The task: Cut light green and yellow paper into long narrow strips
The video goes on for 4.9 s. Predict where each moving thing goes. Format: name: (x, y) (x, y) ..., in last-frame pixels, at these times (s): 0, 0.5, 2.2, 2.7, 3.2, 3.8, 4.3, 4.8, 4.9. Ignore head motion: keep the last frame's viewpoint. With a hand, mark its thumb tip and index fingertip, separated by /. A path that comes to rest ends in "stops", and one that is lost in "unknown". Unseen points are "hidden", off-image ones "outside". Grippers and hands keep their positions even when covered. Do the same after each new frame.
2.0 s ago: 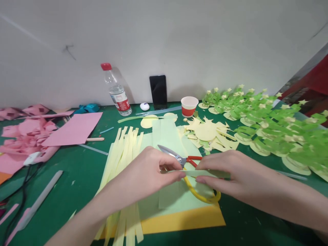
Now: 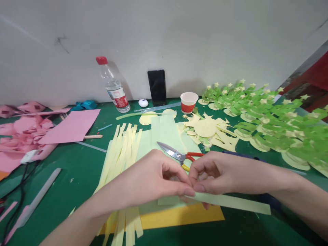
light green paper strip: (223, 200) (238, 219) (224, 160) (226, 149) (240, 170) (203, 160) (216, 174) (199, 158) (200, 162)
left hand: (194, 193)/(191, 205) (191, 196)/(191, 203) (166, 158)/(160, 168) (162, 148)/(159, 152) (171, 155)/(169, 162) (158, 132)/(159, 136) (192, 168)/(196, 172) (157, 136)/(159, 141) (158, 133)/(160, 138)

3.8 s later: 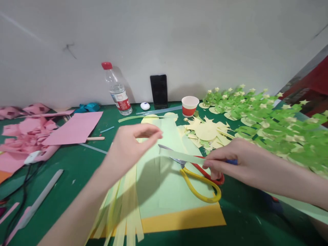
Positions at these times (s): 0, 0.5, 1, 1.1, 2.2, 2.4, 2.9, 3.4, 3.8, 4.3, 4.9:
light green paper strip: (205, 163) (217, 177) (200, 161) (201, 165) (256, 192) (250, 188) (189, 159) (186, 146) (193, 162) (159, 161) (133, 146)
left hand: (161, 135)/(162, 138) (194, 171)/(198, 174) (159, 138)/(161, 143) (161, 136)/(162, 140) (169, 136)/(170, 138) (181, 156)/(183, 161) (179, 161)/(181, 167) (153, 143)/(152, 150) (169, 167)/(165, 142) (179, 160)/(181, 169) (151, 145)/(148, 153)
right hand: (203, 162)/(217, 184) (200, 174)/(217, 190) (204, 164)/(220, 185) (204, 170)/(220, 190) (198, 163)/(204, 180) (190, 159)/(185, 164) (193, 159)/(192, 165) (206, 148)/(208, 157) (208, 163)/(212, 177) (208, 163)/(213, 175) (219, 138)/(216, 141)

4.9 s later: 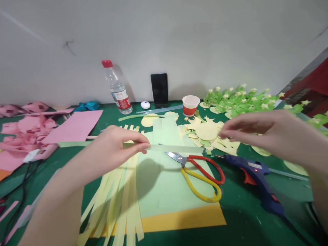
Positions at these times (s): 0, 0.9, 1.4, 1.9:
light green paper strip: (133, 146) (188, 151) (181, 116) (165, 166)
left hand: (151, 145)/(149, 153) (160, 147)/(163, 152) (154, 137)/(157, 146) (189, 189)/(185, 208)

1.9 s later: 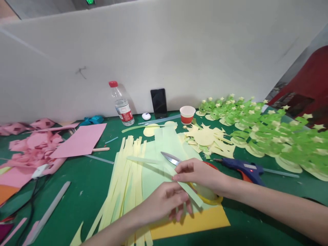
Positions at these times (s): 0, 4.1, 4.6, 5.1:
light green paper strip: (169, 170) (155, 161) stops
scissors with red and yellow handles: (177, 163) (210, 196) (211, 200) (212, 203)
left hand: (192, 189)/(190, 209) (178, 175)/(179, 177) (178, 176)/(176, 182) (179, 180)/(178, 173)
right hand: (171, 181)/(177, 181) (210, 208)/(201, 234) unknown

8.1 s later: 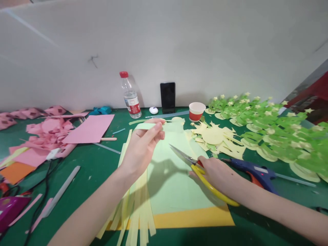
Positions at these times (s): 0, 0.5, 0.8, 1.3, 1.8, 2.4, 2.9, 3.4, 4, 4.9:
light green paper strip: (154, 126) (163, 140) (162, 147) (182, 146) (180, 137) (174, 158) (214, 158) (222, 174) (201, 178) (201, 179)
left hand: (162, 123)/(163, 126) (182, 139)/(180, 135) (186, 144)/(183, 134) (199, 186)/(190, 193) (180, 144)/(184, 151) (179, 148)/(182, 147) (229, 225)/(232, 236) outside (193, 161)/(186, 187) (194, 163)/(188, 191)
right hand: (192, 170)/(199, 171) (180, 147)/(174, 136) (187, 138)/(186, 146) (198, 131)/(214, 148) (184, 142)/(190, 154) (180, 130)/(188, 139) (198, 104)/(205, 111) (204, 117)/(211, 121) (190, 160)/(207, 172) (190, 165)/(209, 180)

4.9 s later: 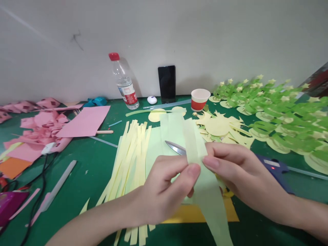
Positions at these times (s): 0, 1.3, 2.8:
light green paper strip: (206, 184) (198, 183) (202, 173)
left hand: (197, 163)/(188, 198) (189, 151)/(180, 177) (192, 157)/(177, 180)
right hand: (191, 166)/(216, 184) (193, 152)/(207, 175) (193, 160)/(207, 180)

